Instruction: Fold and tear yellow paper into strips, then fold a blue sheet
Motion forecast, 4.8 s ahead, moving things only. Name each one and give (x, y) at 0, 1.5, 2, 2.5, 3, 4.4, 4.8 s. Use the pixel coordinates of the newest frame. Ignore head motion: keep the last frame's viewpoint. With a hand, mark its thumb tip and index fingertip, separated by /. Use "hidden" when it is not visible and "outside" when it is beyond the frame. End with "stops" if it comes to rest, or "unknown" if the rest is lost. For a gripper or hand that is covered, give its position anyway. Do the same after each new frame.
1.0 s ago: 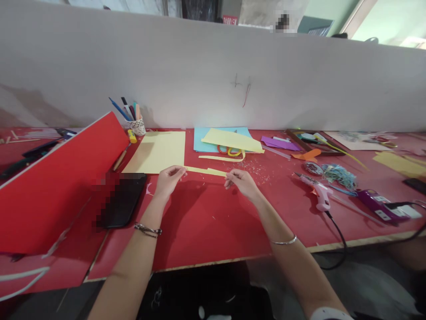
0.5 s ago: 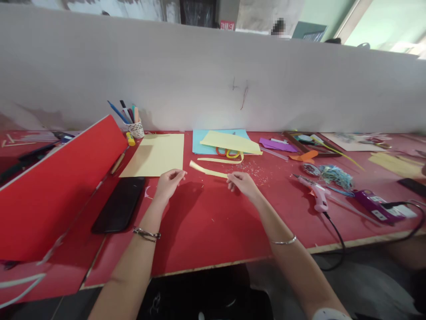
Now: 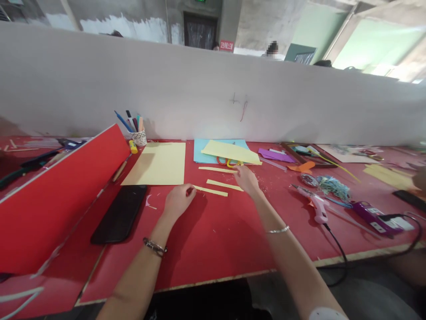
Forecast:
long folded yellow paper strip: (219, 169) (216, 203) (214, 198) (216, 195) (216, 192) stops
left hand: (194, 190)/(194, 194) (215, 200)/(211, 211) (209, 194)/(202, 205) (209, 195)/(204, 202) (204, 191)/(196, 198) (205, 194)/(208, 197) (202, 192)/(205, 196)
right hand: (235, 174)/(231, 170) (219, 199)/(228, 199) (223, 196)/(234, 196) (224, 192)/(230, 197) (228, 188)/(234, 196) (224, 188)/(230, 195) (228, 185)/(229, 190)

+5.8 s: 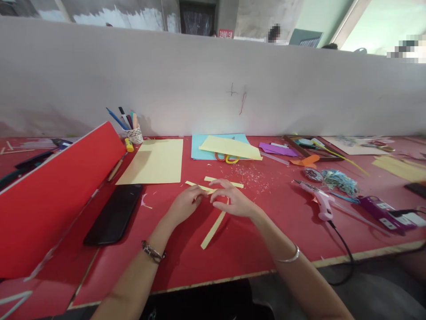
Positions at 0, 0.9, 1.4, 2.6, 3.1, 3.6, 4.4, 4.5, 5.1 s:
long folded yellow paper strip: (215, 227) (206, 203) (210, 195) (211, 193) (210, 191) (210, 192) (203, 184) (201, 183) (203, 178)
left hand: (200, 196)/(208, 199) (203, 195)/(213, 203) (206, 192)/(202, 198) (204, 191)/(204, 180) (205, 190)/(206, 192) (199, 186)/(200, 192) (183, 177)/(185, 185) (182, 176)/(184, 183) (179, 175)/(182, 181)
right hand: (213, 205)/(212, 206) (214, 204)/(215, 210) (216, 196)/(221, 203) (209, 197)/(210, 195) (210, 196)/(212, 205) (213, 201)/(210, 203) (215, 195)/(213, 198) (217, 192)/(215, 197) (226, 178)/(223, 185)

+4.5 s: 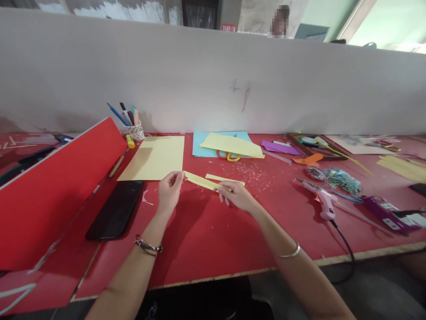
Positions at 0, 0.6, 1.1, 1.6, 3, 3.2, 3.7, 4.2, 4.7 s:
long folded yellow paper strip: (202, 180) (204, 175) (204, 175) (211, 172) (209, 187) (213, 184) stops
left hand: (183, 173)/(184, 180) (180, 172)/(183, 178) (179, 172)/(181, 178) (187, 176)/(182, 162) (203, 189)/(188, 197) (202, 187)/(195, 199) (204, 201)/(210, 192) (207, 204)/(211, 193) (204, 201)/(209, 192)
right hand: (218, 189)/(216, 195) (227, 175)/(224, 183) (226, 178)/(229, 190) (228, 179)/(228, 188) (227, 179)/(230, 190) (227, 181)/(230, 191) (226, 183)/(229, 194) (227, 183)/(229, 194) (221, 169)/(221, 172)

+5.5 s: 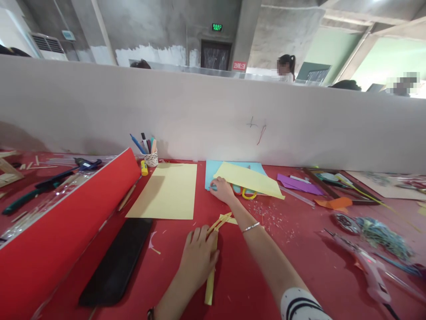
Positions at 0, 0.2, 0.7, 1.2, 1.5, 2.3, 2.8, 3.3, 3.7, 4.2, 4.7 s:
long folded yellow paper strip: (219, 222) (219, 223) (218, 223) (217, 224) (218, 223) (217, 223) (216, 224) (211, 229) stops
blue paper sheet: (212, 172) (212, 173) (223, 166) (224, 164) (222, 166) (225, 160) (228, 159) (218, 178) (209, 174) (196, 168) (148, 200)
yellow paper sheet with torn edge: (249, 180) (249, 180) (258, 181) (260, 182) (260, 183) (266, 184) (266, 183) (265, 185) (263, 184) (269, 186) (266, 182)
red-handled scissors: (242, 192) (242, 192) (242, 192) (242, 192) (242, 192) (242, 192) (242, 192) (237, 190) (234, 188) (244, 182) (236, 182)
left hand: (209, 249)/(216, 234) (210, 248)/(215, 234) (210, 248)/(215, 235) (209, 248)/(215, 235) (209, 248)/(215, 234) (209, 247)/(215, 234) (216, 233)/(212, 218) (213, 188)/(213, 188) unknown
right hand: (211, 188)/(209, 188) (217, 188)/(214, 188) (228, 175)/(227, 180) (228, 178)/(230, 184) (228, 175)/(227, 182) (228, 166)/(228, 172) (223, 178)/(224, 186) (225, 192)/(225, 194) (238, 192)/(235, 187) (239, 179)/(239, 178) (238, 185)/(237, 184)

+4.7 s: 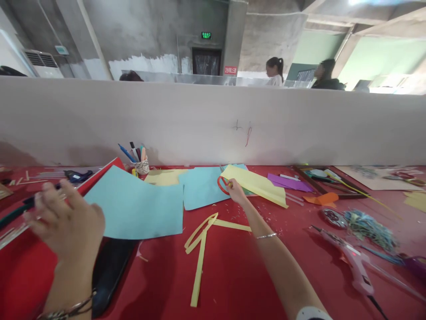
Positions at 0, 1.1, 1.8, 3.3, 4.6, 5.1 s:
short yellow paper strip: (199, 267) (199, 267) (199, 267) (227, 234) (238, 237) (238, 237)
flat yellow paper strip: (234, 226) (234, 226) (234, 226) (237, 230) (249, 242) (249, 242)
blue paper sheet: (136, 207) (136, 207) (133, 207) (144, 242) outside (214, 297)
red-handled scissors: (224, 184) (225, 180) (228, 182) (230, 196) stops
stack of blue paper: (202, 186) (211, 177) (209, 184) stops
left hand: (164, 213)/(164, 193) (206, 195)/(210, 188) (164, 229)/(173, 207) (128, 260)/(131, 242) (167, 319)/outside (168, 274)/(174, 258)
right hand: (228, 187)/(227, 185) (231, 185)/(229, 185) (235, 190)/(229, 188) (224, 249)/(218, 236) (271, 286)/(271, 294) (250, 260)/(249, 262)

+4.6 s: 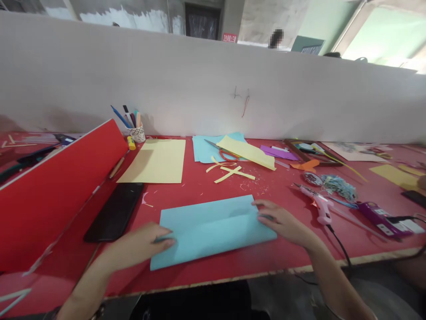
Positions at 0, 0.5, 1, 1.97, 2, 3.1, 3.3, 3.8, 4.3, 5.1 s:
blue paper sheet: (213, 228) (211, 220) (198, 220) (203, 224) (203, 224) (204, 229) (204, 226) (206, 224) (209, 214) (207, 235)
left hand: (174, 238)/(160, 254) (172, 214)/(176, 205) (213, 200)/(194, 210) (220, 188)/(209, 210) (221, 188)/(209, 210) (231, 196)/(214, 209) (230, 194)/(212, 208) (227, 193)/(212, 209) (204, 203)/(190, 213) (208, 215)/(199, 218)
right hand: (257, 217)/(256, 225) (241, 205)/(240, 207) (237, 187)/(237, 174) (239, 188)/(236, 195) (240, 187)/(234, 192) (238, 190)/(234, 198) (241, 188)/(236, 196) (244, 187)/(240, 200) (262, 182)/(258, 196) (224, 207)/(227, 214)

